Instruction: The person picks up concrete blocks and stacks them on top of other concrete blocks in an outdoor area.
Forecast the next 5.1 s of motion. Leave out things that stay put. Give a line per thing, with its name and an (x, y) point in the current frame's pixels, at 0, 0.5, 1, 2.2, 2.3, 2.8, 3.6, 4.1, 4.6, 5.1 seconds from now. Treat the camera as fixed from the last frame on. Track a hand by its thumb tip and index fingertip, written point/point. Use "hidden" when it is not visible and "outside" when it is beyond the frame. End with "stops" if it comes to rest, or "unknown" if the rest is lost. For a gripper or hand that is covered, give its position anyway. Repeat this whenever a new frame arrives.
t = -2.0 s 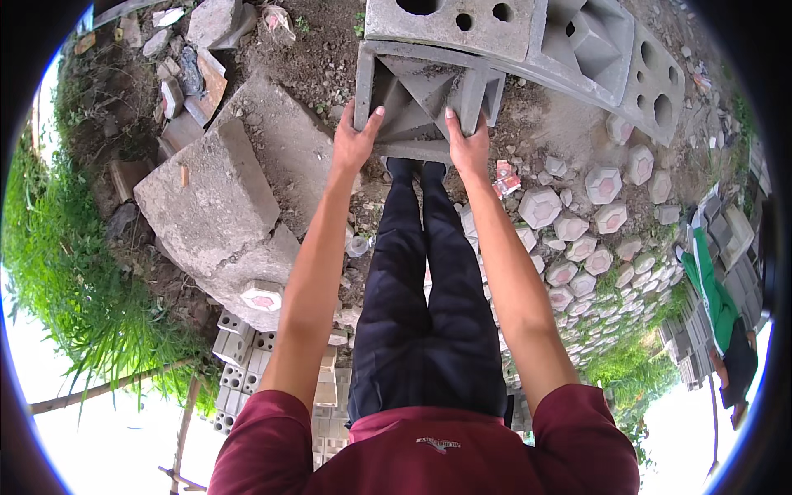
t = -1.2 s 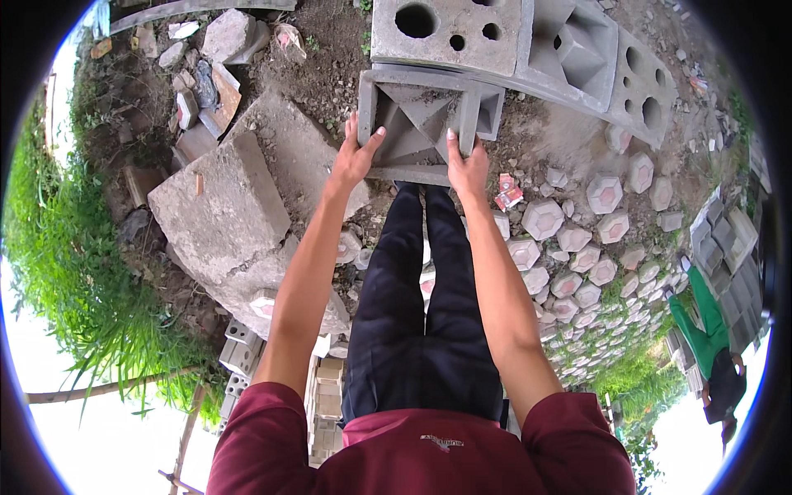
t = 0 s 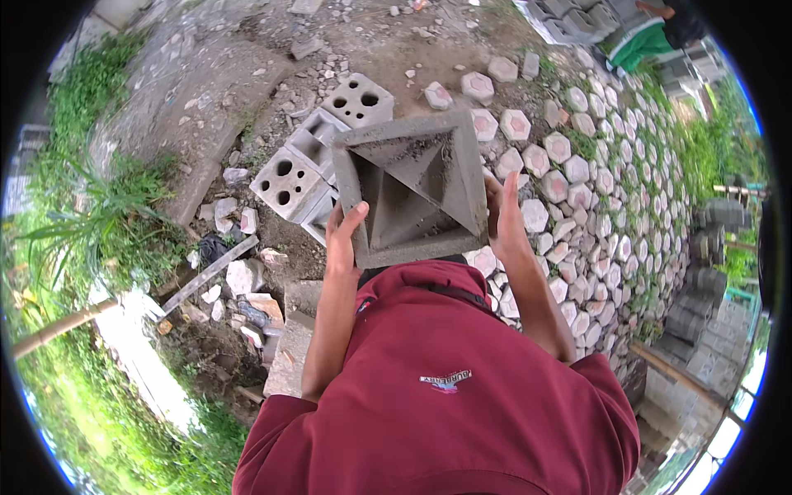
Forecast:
square concrete block with triangular pattern: (411, 189) (571, 208) (637, 227) (706, 263) (710, 268) (719, 266) (736, 254) (735, 259) (736, 264) (736, 257)
left hand: (363, 207)/(363, 192) (513, 182)/(505, 169) (607, 188)/(602, 186) (701, 225)/(694, 238) (706, 231)/(699, 242) (716, 246)/(709, 245) (733, 242)/(728, 239) stops
right hand: (514, 173)/(470, 176) (593, 228)/(593, 216) (634, 257)/(632, 260) (700, 291)/(690, 292) (705, 293)/(694, 295) (713, 280)/(707, 287) (730, 264)/(727, 272) (730, 269)/(727, 274) (730, 273)/(728, 278) (732, 266)/(730, 271)

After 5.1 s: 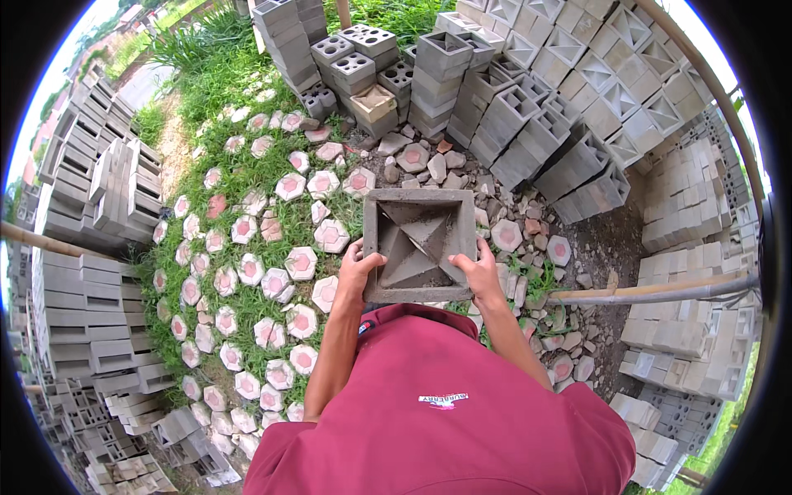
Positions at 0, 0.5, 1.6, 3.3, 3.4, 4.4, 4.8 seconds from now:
square concrete block with triangular pattern: (418, 245) (363, 151) (359, 100) (372, 87) stops
left hand: (381, 258)/(373, 239) (338, 179)/(336, 174) (343, 121)/(342, 118) (353, 96)/(353, 105) (351, 96)/(351, 104) (338, 135)/(349, 137) (319, 146)/(326, 153)
right hand: (453, 256)/(464, 233) (399, 165)/(412, 161) (380, 120)/(384, 121) (379, 107)/(386, 121) (377, 109)/(382, 123) (313, 169)/(320, 180) (283, 182)/(288, 195)

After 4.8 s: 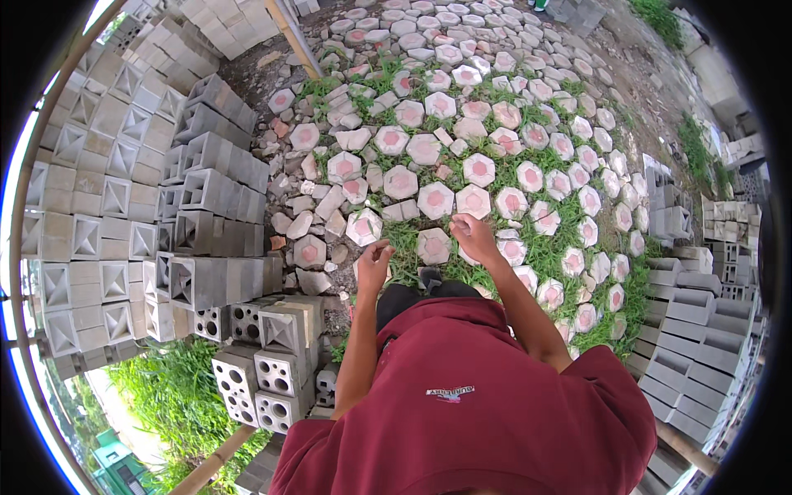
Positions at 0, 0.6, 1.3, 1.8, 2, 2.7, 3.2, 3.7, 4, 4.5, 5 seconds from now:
left hand: (387, 248)/(386, 240) (378, 178)/(380, 174) (420, 45)/(421, 47) (415, 10)/(417, 12) outside outside outside outside outside outside outside
right hand: (453, 225)/(456, 216) (460, 170)/(463, 167) (472, 53)/(475, 55) (463, 17)/(465, 21) outside/(456, 0) outside outside outside outside outside outside

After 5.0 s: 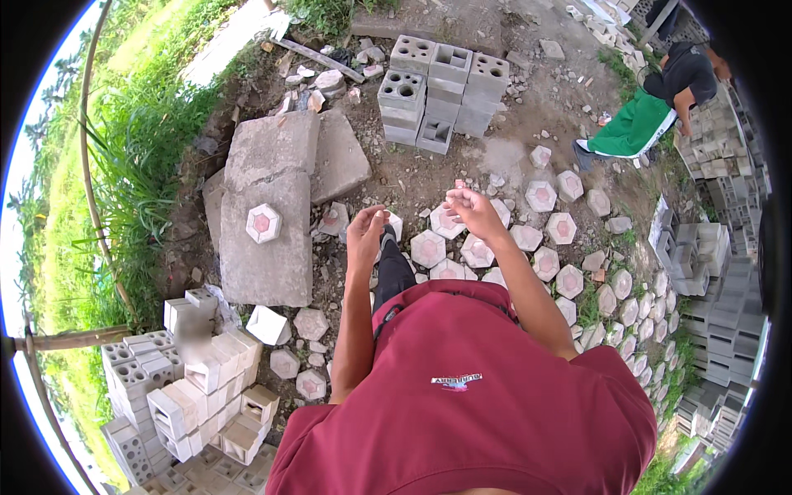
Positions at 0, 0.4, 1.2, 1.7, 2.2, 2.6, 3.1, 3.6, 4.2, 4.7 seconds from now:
weathered concrete block with five round holes: (401, 88) (401, 88) (401, 88) (406, 97) (406, 103) (405, 101) (419, 90) (457, 86) (533, 149) (578, 232)
left hand: (380, 210)/(383, 206) (349, 130)/(354, 131) (376, 72)/(377, 76) (385, 103)/(374, 101) (387, 107)/(384, 105) (386, 105)/(385, 103) (395, 88)/(396, 88) (445, 61)/(446, 76) (540, 119)/(538, 133) (601, 209)/(593, 220)
right hand: (450, 200)/(446, 197) (404, 124)/(406, 125) (408, 69)/(412, 74) (414, 101)/(431, 109) (415, 106)/(426, 109) (417, 107)/(423, 110) (430, 101)/(436, 102) (460, 107)/(479, 112) (540, 213)/(526, 206) (552, 277)/(556, 267)

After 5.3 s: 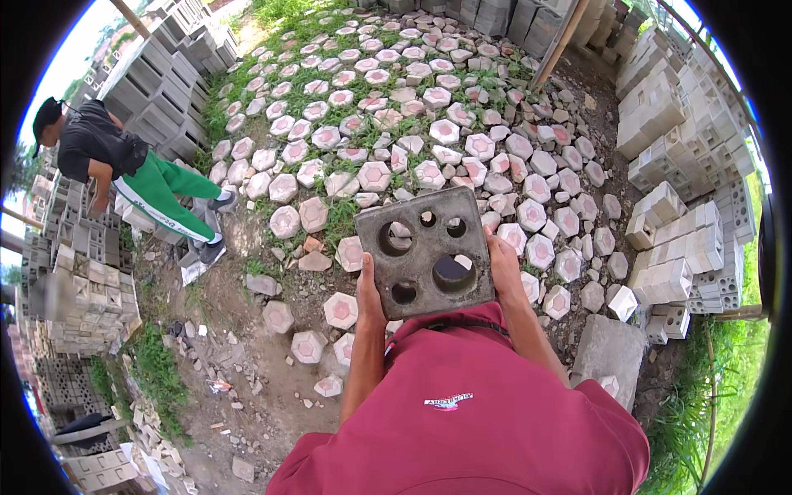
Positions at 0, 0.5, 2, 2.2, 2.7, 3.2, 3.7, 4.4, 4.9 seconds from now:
weathered concrete block with five round holes: (426, 252) (375, 117) (322, 9) outside outside outside outside outside outside
left hand: (361, 256)/(383, 247) (326, 122)/(343, 124) (299, 10)/(307, 17) outside/(310, 2) outside outside outside outside outside
right hand: (486, 228)/(473, 246) (423, 95)/(420, 116) (335, 2)/(349, 6) outside outside outside outside outside outside

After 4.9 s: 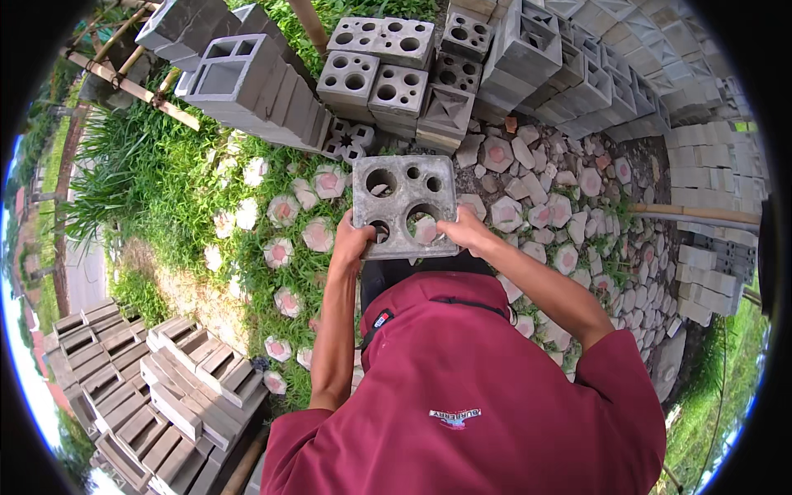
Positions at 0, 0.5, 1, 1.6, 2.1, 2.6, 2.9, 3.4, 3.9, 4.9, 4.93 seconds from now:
weathered concrete block with five round holes: (405, 205) (383, 158) (405, 128) (398, 96) (396, 79) (392, 78) (394, 77) (394, 84) (394, 81) (396, 61) (396, 61)
left hand: (374, 232)/(371, 210) (352, 182)/(356, 164) (382, 163)/(375, 148) (374, 121)/(368, 109) (373, 98)/(366, 87) (385, 107)/(381, 110) (384, 103)/(385, 108) (377, 102)/(381, 109) (378, 96)/(381, 107) (392, 113)/(394, 115) (396, 115)/(399, 118)
right hand: (439, 227)/(436, 219) (407, 200)/(411, 193) (430, 166)/(434, 160) (420, 127)/(423, 122) (417, 107)/(421, 101) (416, 106)/(419, 100) (414, 101)/(419, 97) (412, 105)/(419, 101) (410, 102)/(421, 98) (445, 156)/(455, 155) (448, 161)/(457, 160)

